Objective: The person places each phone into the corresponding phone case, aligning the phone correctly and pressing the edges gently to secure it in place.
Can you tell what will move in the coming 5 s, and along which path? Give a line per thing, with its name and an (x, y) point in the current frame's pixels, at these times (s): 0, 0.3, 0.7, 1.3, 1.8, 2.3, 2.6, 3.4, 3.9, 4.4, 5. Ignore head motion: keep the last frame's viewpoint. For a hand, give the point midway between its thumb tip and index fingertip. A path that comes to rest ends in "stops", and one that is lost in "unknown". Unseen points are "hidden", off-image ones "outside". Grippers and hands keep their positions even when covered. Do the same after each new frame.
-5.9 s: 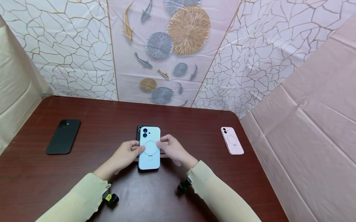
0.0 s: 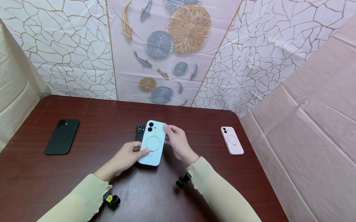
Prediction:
phone in light blue case: (152, 143) (152, 142) (150, 138) (148, 136) (144, 131) (145, 132) (146, 130) (145, 131) (149, 134) (150, 136) (149, 138)
left hand: (154, 150) (153, 149) (152, 145) (149, 142) (146, 137) (148, 140) (148, 142) (147, 142) (148, 145) stops
right hand: (167, 126) (167, 126) (163, 130) (159, 138) (154, 144) (157, 142) (157, 141) (153, 146) (157, 141) stops

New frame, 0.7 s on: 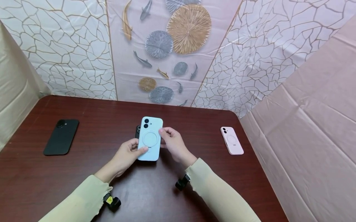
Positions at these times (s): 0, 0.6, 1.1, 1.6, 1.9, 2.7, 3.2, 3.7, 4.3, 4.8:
phone in light blue case: (150, 139) (148, 137) (144, 132) (145, 132) (146, 131) (145, 131) (148, 135) (150, 137) (149, 138) (152, 134)
left hand: (152, 146) (149, 142) (146, 137) (148, 141) (148, 143) (147, 142) (148, 145) (150, 145) (148, 147) (151, 150)
right hand: (163, 130) (159, 138) (154, 144) (157, 142) (157, 141) (152, 147) (157, 141) (160, 138) (159, 139) (161, 135)

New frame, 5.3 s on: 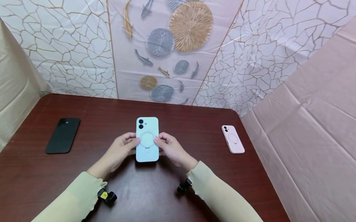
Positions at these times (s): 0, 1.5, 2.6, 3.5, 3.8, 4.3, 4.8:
phone in light blue case: (147, 139) (147, 150) (151, 152) (148, 143) (151, 138) stops
left hand: (146, 138) (145, 136) (151, 143) (146, 137) (151, 145) (151, 143) (150, 138)
right hand: (158, 140) (159, 134) (163, 134) (160, 144) (163, 141) (161, 143) (161, 143)

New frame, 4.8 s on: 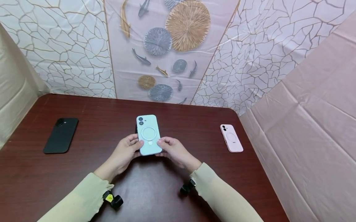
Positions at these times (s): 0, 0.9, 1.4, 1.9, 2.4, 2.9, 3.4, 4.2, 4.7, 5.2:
phone in light blue case: (149, 135) (156, 139) (166, 141) (170, 139) stops
left hand: (148, 138) (153, 138) (163, 141) (169, 139) (169, 144) (169, 144) (170, 146) (170, 146) (146, 136) (100, 132)
right hand: (160, 143) (167, 139) (177, 139) (179, 140) (178, 139) (178, 139) (177, 140) (178, 140) (181, 136) (202, 132)

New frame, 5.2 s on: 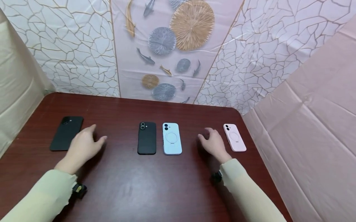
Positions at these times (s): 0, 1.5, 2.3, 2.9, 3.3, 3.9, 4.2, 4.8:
black phone: (67, 133) (70, 133) (74, 136) (77, 136) (87, 138) (109, 142) (113, 143) (122, 144)
pink phone case: (234, 138) (234, 137) (233, 137) (233, 137) (233, 137) (233, 134) (229, 134) (202, 129)
left hand: (105, 130) (75, 137) (77, 136) (80, 138) (90, 137) (115, 139) (120, 140) (128, 141)
right hand: (205, 131) (234, 138) (234, 138) (235, 137) (236, 138) (240, 133) (237, 130) (210, 127)

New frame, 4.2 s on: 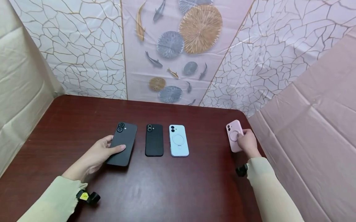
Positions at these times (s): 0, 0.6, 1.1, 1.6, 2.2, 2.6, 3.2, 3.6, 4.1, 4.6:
black phone: (122, 144) (130, 145) (138, 145) (143, 144) (144, 143) (145, 141) (143, 142) (141, 144) (141, 145) hidden
pink phone case: (236, 136) (209, 131) (180, 135) (159, 140) (158, 139) (159, 140) (156, 142) (154, 143) (152, 145) (154, 148)
left hand: (129, 142) (137, 143) (143, 144) (149, 143) (148, 139) (145, 138) (146, 139) (148, 141) (152, 143) (154, 147)
right hand: (243, 132) (217, 128) (189, 131) (168, 136) (167, 136) (168, 138) (166, 140) (164, 141) (162, 142) (168, 136)

